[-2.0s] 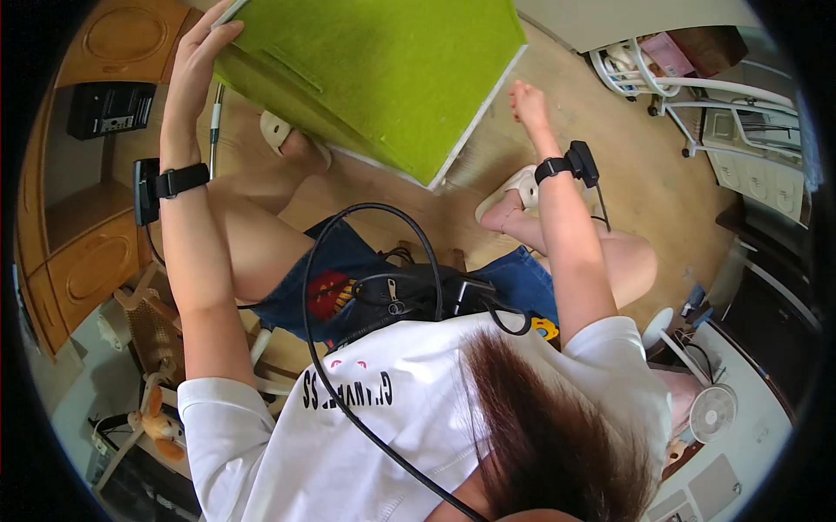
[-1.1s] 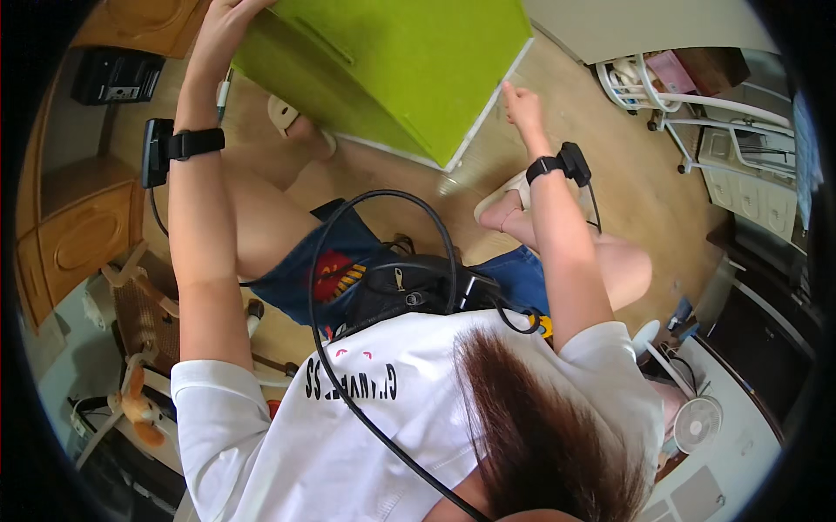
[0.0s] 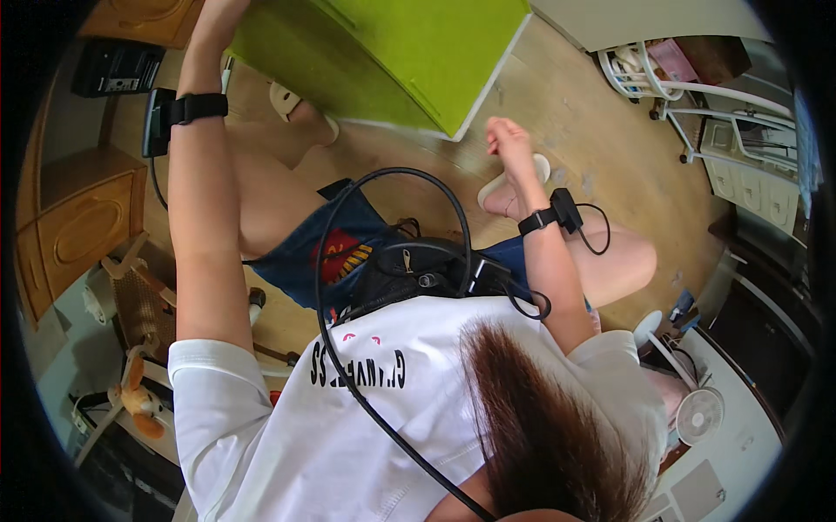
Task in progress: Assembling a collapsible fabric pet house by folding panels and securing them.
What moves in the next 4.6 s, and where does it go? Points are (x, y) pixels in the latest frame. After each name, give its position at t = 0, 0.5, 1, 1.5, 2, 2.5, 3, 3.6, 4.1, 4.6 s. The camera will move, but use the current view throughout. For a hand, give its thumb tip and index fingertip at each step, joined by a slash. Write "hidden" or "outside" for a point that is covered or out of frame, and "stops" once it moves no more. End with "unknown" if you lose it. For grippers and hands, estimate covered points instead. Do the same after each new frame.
green and white felt pet house: (385, 50) (388, 49) (388, 48) (389, 48) (389, 48) (386, 48) (381, 41) (374, 22) (369, 16) (360, 9)
right hand: (486, 122)/(480, 132) (507, 93)/(503, 103) (582, 108)/(593, 120) (471, 78)/(475, 74) (495, 93)/(496, 98) (523, 111)/(526, 120) (500, 114)/(493, 127) (460, 101)/(463, 98) (451, 117)/(454, 114) (457, 108)/(447, 112)

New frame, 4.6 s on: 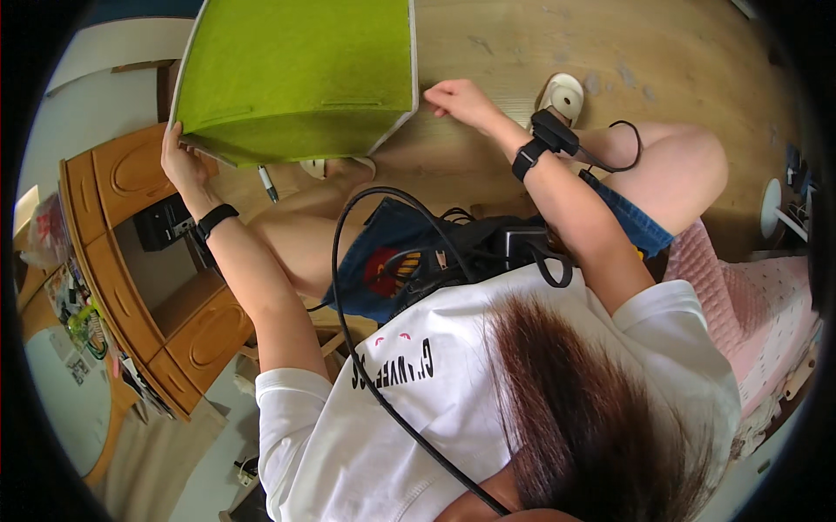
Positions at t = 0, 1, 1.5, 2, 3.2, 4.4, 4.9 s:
green and white felt pet house: (298, 76) (288, 66) (318, 57) (331, 66) (327, 62) (375, 71) (375, 64)
teal cloth: hidden (443, 35) (443, 35) (443, 35) (383, 40) (366, 42) (366, 42)
left hand: (175, 125)/(178, 116) (166, 154)/(171, 149) (201, 124)/(200, 118) (381, 47)/(352, 17) (288, 16)/(279, 12) (254, 59)/(257, 53) (264, 58)/(262, 46)
right hand: (434, 89)/(432, 98) (374, 77)/(380, 67) (355, 61)/(345, 38) (421, 39)/(426, 5) (410, 75)/(413, 69) (340, 36)/(343, 39) outside

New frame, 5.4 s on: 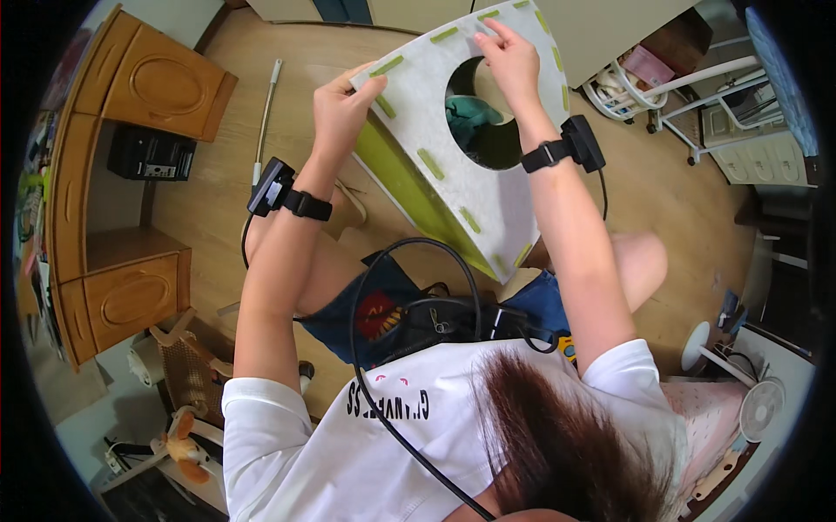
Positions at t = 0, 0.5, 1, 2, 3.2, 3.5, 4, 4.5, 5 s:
green and white felt pet house: (457, 141) (465, 143) (474, 138) (469, 134) (461, 132) stops
left hand: (381, 80)/(380, 67) (389, 87)/(388, 75) (380, 89)/(381, 77) (369, 91)/(371, 78) (354, 92)/(357, 79) (353, 91)/(356, 79) (353, 87)/(354, 76) stops
right hand: (478, 38)/(482, 29) (502, 22)/(502, 18) (569, 21)/(567, 24) (548, 15)/(546, 18) (543, 34)/(541, 38) (543, 42)/(541, 45) (544, 50)/(544, 51) (551, 52)/(548, 54) (554, 72)/(551, 78)

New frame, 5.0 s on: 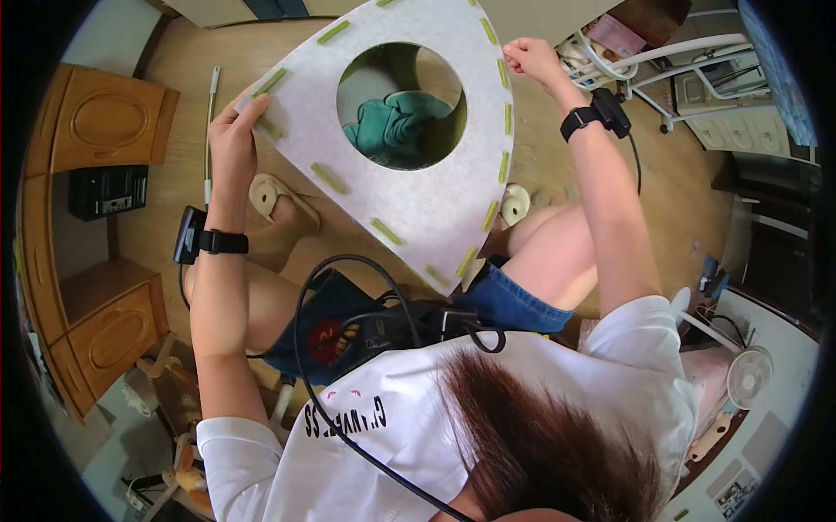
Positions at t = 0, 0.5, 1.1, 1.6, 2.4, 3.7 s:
right hand: (501, 48)/(499, 54) (507, 53)/(509, 63) (524, 59)/(522, 64) (520, 56)/(520, 63) (526, 75)/(530, 82) (518, 76)/(520, 96)

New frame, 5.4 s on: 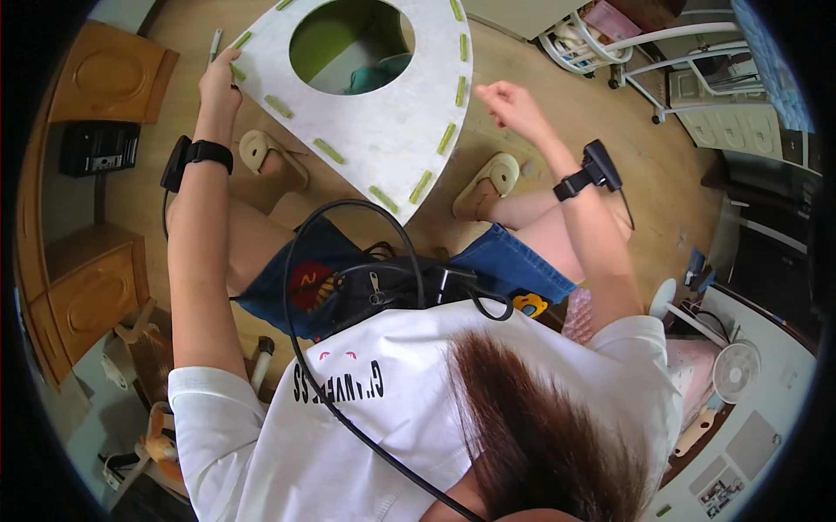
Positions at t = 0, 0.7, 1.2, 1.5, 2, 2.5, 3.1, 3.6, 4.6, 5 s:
green and white felt pet house: (359, 76) (349, 84) (351, 88) (357, 90) (351, 96) (350, 104) stops
left hand: (238, 48)/(240, 47) (248, 49)/(211, 46) (288, 66)/(261, 38) (281, 53)/(257, 33) (282, 46)/(258, 27) (269, 38)/(247, 23) (274, 39)/(251, 23) (276, 37)/(253, 23) stops
right hand: (480, 89)/(484, 105) (457, 79)/(458, 78) (447, 69)/(451, 65) (461, 72)/(460, 87) (459, 68)/(459, 67) (449, 101)/(459, 116) (455, 125)/(457, 134) (490, 98)/(488, 106) (511, 110)/(518, 106) (471, 123)/(463, 132)

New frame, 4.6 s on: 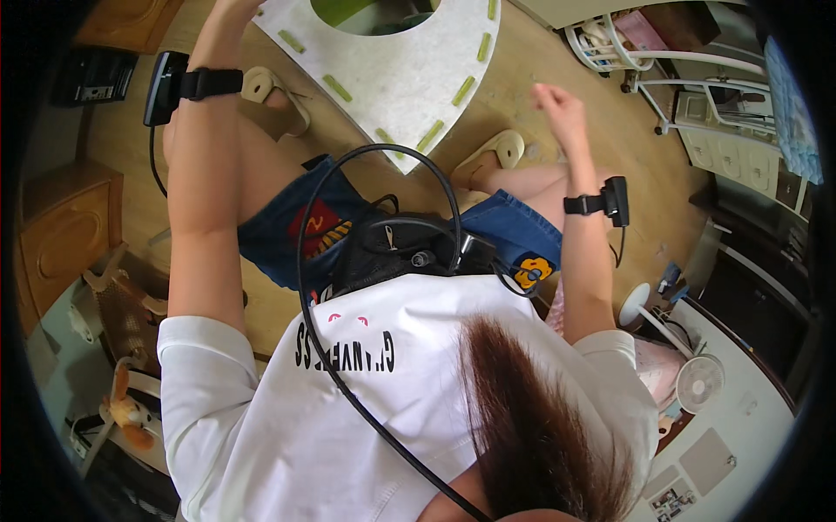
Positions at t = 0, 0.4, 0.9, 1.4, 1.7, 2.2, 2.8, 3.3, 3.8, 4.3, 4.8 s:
right hand: (540, 88)/(545, 87) (502, 91)/(492, 98) (497, 74)/(486, 83) (491, 63)/(485, 72) (573, 67)/(574, 70) (628, 102)/(654, 108) (450, 130)/(450, 139) (454, 107)/(457, 118) (446, 130)/(440, 122) (440, 134)/(437, 128) (426, 83)/(426, 77)

